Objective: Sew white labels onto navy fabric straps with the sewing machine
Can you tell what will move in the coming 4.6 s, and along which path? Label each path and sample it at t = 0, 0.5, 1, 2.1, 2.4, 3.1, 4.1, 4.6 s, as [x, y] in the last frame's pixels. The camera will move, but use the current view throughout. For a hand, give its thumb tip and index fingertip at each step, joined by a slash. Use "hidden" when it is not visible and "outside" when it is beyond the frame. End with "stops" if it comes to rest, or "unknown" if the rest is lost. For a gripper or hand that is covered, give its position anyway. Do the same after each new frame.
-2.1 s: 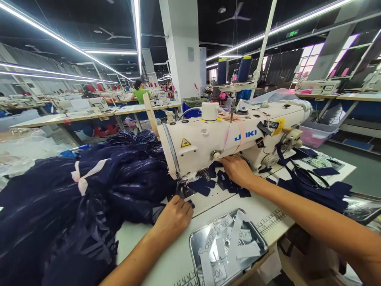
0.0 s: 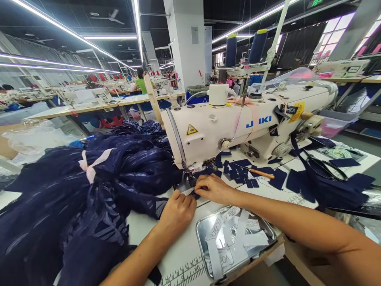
navy fabric strap: [190, 194] [188, 194] [189, 184] [189, 179] [188, 179] [182, 178] [183, 182] [181, 173]
small navy fabric patch: [196, 195] [193, 196] [192, 180] [191, 177] [190, 177] [190, 178] [191, 181] hidden
left hand: [189, 201]/[191, 205] [187, 203]/[187, 206] [190, 197]/[196, 199] [191, 189]/[197, 191] [190, 189]/[196, 190] [180, 194]/[194, 187] [176, 187]/[179, 185] [180, 181]/[182, 176]
right hand: [196, 191]/[195, 195] [203, 202]/[199, 203] [203, 186]/[195, 185] [204, 179]/[194, 177] [202, 180]/[194, 178] [200, 194]/[194, 184] [196, 184]/[195, 174] [211, 184]/[208, 188]

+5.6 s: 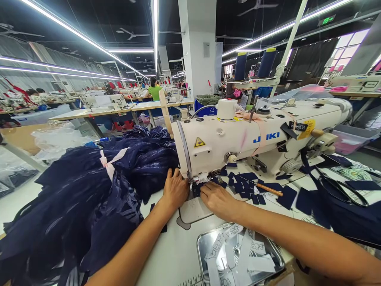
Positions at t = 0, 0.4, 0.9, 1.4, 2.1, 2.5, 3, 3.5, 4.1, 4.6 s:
navy fabric bundle tied with pink ribbon: [109, 173] [109, 173] [109, 173] [92, 215] [113, 185] [91, 184] stops
navy fabric strap: hidden hidden outside [152, 249] [195, 217] [201, 205] [191, 204] [193, 206] [188, 203] [190, 202]
left hand: [185, 183]/[187, 183] [173, 214]/[183, 205] [99, 235]/[133, 219] unknown
right hand: [207, 198]/[205, 200] [212, 192]/[208, 192] [205, 202]/[204, 204] [136, 204]/[146, 199] [234, 201]/[234, 205] [232, 233]/[228, 233] [231, 231]/[231, 237] [235, 225]/[235, 231] [196, 199]/[198, 200] [197, 197]/[200, 199]

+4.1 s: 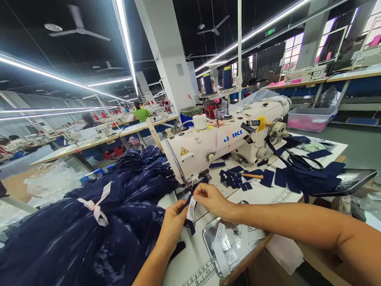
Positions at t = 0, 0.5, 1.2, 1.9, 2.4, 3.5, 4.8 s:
navy fabric strap: [188, 203] [189, 202] [196, 191] [195, 207] [195, 206] [193, 206] [193, 196]
small navy fabric patch: hidden hidden hidden [201, 199] [201, 201] [197, 207] [194, 193]
left hand: [197, 206]/[195, 208] [196, 204]/[195, 206] [194, 197]/[197, 202] [193, 211]/[193, 215] [192, 210]/[194, 215] [193, 212]/[194, 216] [198, 207]/[202, 208]
right hand: [193, 198]/[196, 199] [194, 196]/[197, 197] [217, 165]/[214, 163] [201, 197]/[199, 195] [202, 198]/[203, 202] [206, 207]/[203, 210] [207, 194]/[199, 195]

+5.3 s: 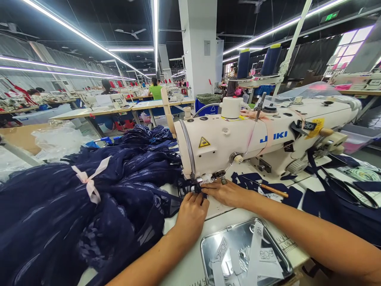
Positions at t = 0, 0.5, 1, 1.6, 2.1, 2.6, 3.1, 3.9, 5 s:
navy fabric strap: [196, 191] [194, 189] [190, 189] [191, 188] [192, 190] [191, 190] [191, 189] [188, 186] [188, 182]
left hand: [198, 205]/[203, 206] [198, 200]/[203, 202] [180, 199]/[190, 195] [196, 196]/[196, 198] [192, 197]/[196, 194] [190, 197]/[196, 196] [194, 200]/[199, 200] [186, 206]/[198, 197] [188, 192]/[193, 185]
right hand: [211, 193]/[201, 192] [209, 190]/[200, 188] [209, 198]/[202, 194] [207, 199]/[200, 196] [209, 197]/[202, 197] [210, 196]/[204, 198] [210, 198]/[202, 197] [207, 200]/[201, 195] [219, 200]/[214, 198]

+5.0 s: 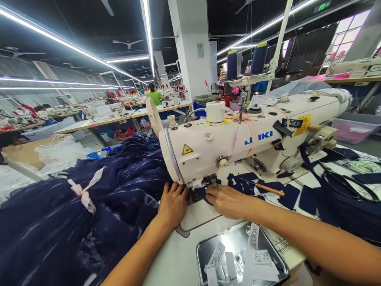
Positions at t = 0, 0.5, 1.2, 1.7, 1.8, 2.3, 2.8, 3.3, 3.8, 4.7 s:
navy fabric strap: hidden hidden hidden [164, 233] [164, 233] [196, 213] [195, 210] [193, 213] [187, 216] [182, 214]
white printed label: hidden hidden hidden hidden hidden hidden hidden hidden [211, 266] [185, 219]
left hand: [184, 197]/[190, 190] [184, 197]/[190, 189] [184, 193]/[187, 189] [154, 206]/[164, 197] [134, 211]/[148, 195] [193, 214]/[198, 216] [200, 212]/[194, 222] [201, 215]/[193, 225] [197, 219]/[194, 224] [188, 217]/[191, 219]
right hand: [215, 203]/[210, 201] [210, 204]/[207, 206] [207, 200]/[204, 203] [213, 194]/[210, 194] [212, 196]/[211, 194] [212, 196]/[211, 191] [245, 231]/[247, 232] [220, 260]/[214, 260] [227, 254]/[218, 260] [186, 208]/[186, 214]

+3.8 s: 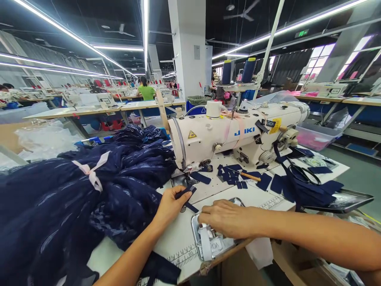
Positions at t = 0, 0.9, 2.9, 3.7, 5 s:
navy fabric strap: [185, 192] [182, 188] [191, 186] [186, 195] [189, 194]
white printed label: [203, 229] [185, 191] hidden hidden hidden
left hand: [193, 193]/[191, 198] [189, 187]/[189, 192] [189, 189]/[191, 193] [184, 199]/[182, 203] [188, 196]/[188, 198]
right hand: [216, 220]/[209, 225] [186, 182]/[185, 188] unknown

